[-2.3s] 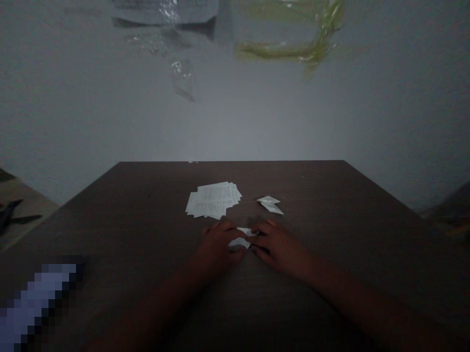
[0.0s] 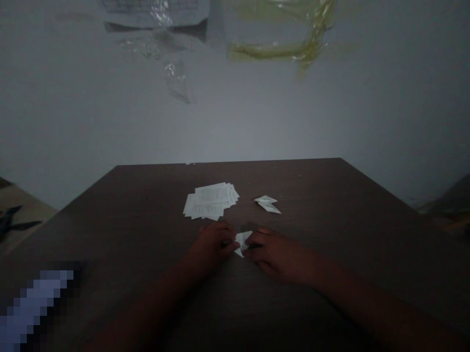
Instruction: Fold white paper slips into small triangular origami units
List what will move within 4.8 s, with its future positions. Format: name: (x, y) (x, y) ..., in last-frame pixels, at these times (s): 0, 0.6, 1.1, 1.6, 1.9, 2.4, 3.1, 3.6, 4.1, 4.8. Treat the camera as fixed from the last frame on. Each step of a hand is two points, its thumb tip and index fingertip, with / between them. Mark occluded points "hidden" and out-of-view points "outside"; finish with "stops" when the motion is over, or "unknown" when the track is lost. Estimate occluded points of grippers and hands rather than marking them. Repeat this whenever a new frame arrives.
left hand: (232, 244)/(237, 245) (231, 243)/(236, 245) (229, 248)/(236, 246) (229, 249)/(240, 239) (231, 254)/(238, 255) (236, 257)/(239, 256) (236, 257)/(243, 244) (236, 254)/(241, 242) (236, 253)/(240, 243) (236, 254)/(245, 244)
right hand: (255, 260)/(246, 264) (254, 259)/(246, 263) (254, 261)/(243, 262) (250, 251)/(236, 237) (251, 250)/(248, 254) (246, 244)/(246, 248) (248, 242)/(245, 247) (248, 242)/(245, 246) (246, 242)/(244, 246) (245, 242)/(251, 236)

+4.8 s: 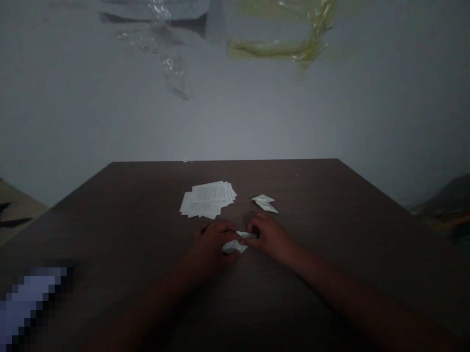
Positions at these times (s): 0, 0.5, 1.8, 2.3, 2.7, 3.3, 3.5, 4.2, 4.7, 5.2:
left hand: (232, 254)/(241, 243) (229, 247)/(236, 236) (234, 249)/(238, 238) (222, 252)/(236, 241) (223, 249)/(233, 250) (228, 241)/(232, 240) (228, 241)/(233, 239) (230, 249)/(231, 250) (228, 247)/(230, 247) (228, 245)/(231, 240)
right hand: (242, 242)/(248, 236) (246, 254)/(243, 255) (245, 250)/(238, 247) (248, 249)/(242, 249) unknown

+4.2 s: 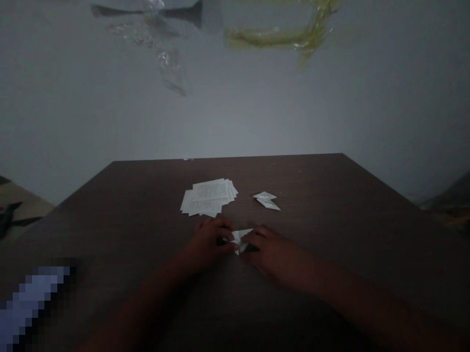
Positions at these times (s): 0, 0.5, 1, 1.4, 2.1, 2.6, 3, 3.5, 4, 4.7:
white paper slip with triangular folds: (239, 240) (239, 240) (239, 240) (240, 241) (239, 240) (238, 238) (246, 250) (242, 250) (242, 251) (237, 242)
left hand: (231, 247)/(232, 248) (230, 246)/(231, 245) (229, 244)/(232, 239) (231, 247)/(236, 243) (228, 248)/(233, 242) (221, 234)/(223, 235) (232, 252)/(242, 253) (233, 263)/(245, 249) (228, 253)/(244, 254) (234, 238)/(235, 239)
right hand: (249, 263)/(245, 261) (249, 261)/(244, 263) (246, 265)/(245, 264) (250, 258)/(241, 260) (250, 262)/(241, 263) (248, 263)/(237, 260) (250, 241)/(240, 243) (251, 257)/(244, 252) (248, 254)/(244, 253) (246, 250)/(232, 247)

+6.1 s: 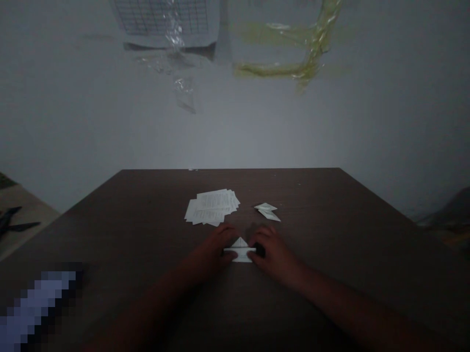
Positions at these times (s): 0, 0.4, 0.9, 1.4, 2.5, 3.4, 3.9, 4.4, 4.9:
white paper slip with triangular folds: (241, 250) (243, 253) (243, 253) (242, 247) (243, 241) (241, 240) (244, 243) stops
left hand: (230, 254)/(241, 240) (231, 255)/(240, 240) (231, 257)/(236, 264) (232, 249)/(234, 255) (231, 242)/(236, 246) (224, 248)/(238, 241) (226, 251)/(241, 243) (228, 251)/(238, 246) (228, 250)/(236, 248)
right hand: (250, 253)/(247, 249) (251, 253)/(247, 250) (250, 258)/(248, 261) (245, 246)/(249, 252) (245, 242)/(244, 242) (257, 248)/(254, 253) (252, 248)/(248, 242) (252, 247)/(249, 243) (252, 246)/(250, 246)

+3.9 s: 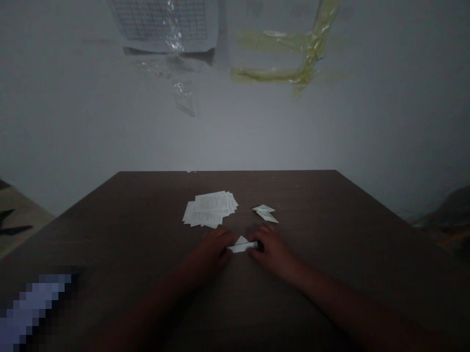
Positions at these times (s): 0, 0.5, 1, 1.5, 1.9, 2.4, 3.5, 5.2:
white paper slip with triangular folds: (242, 245) (243, 246) (242, 247) (242, 247) (241, 247) (242, 242) (240, 241) (236, 235)
left hand: (224, 254)/(239, 246) (226, 254)/(236, 249) (226, 253)/(234, 251) (225, 253)/(237, 251) (227, 252)/(234, 251) (226, 248)/(234, 247) (226, 248)/(238, 247) (229, 236)/(228, 229)

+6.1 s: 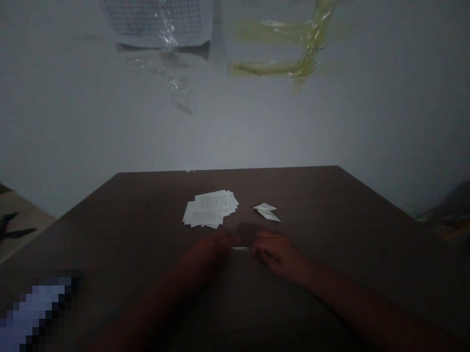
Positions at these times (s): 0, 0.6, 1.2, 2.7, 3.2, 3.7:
white paper slip with triangular folds: (241, 248) (245, 258) (244, 263) (244, 257) (248, 250) (250, 252)
left hand: (224, 253)/(244, 248) (248, 270)/(249, 263) (244, 264)/(243, 259) (246, 259)/(241, 252) (243, 256)/(246, 245) (239, 258)/(254, 245)
right hand: (260, 249)/(253, 261) (251, 249)/(247, 255) (241, 255)/(245, 246) (242, 255)/(242, 240) (243, 251)/(244, 235) (249, 251)/(255, 250)

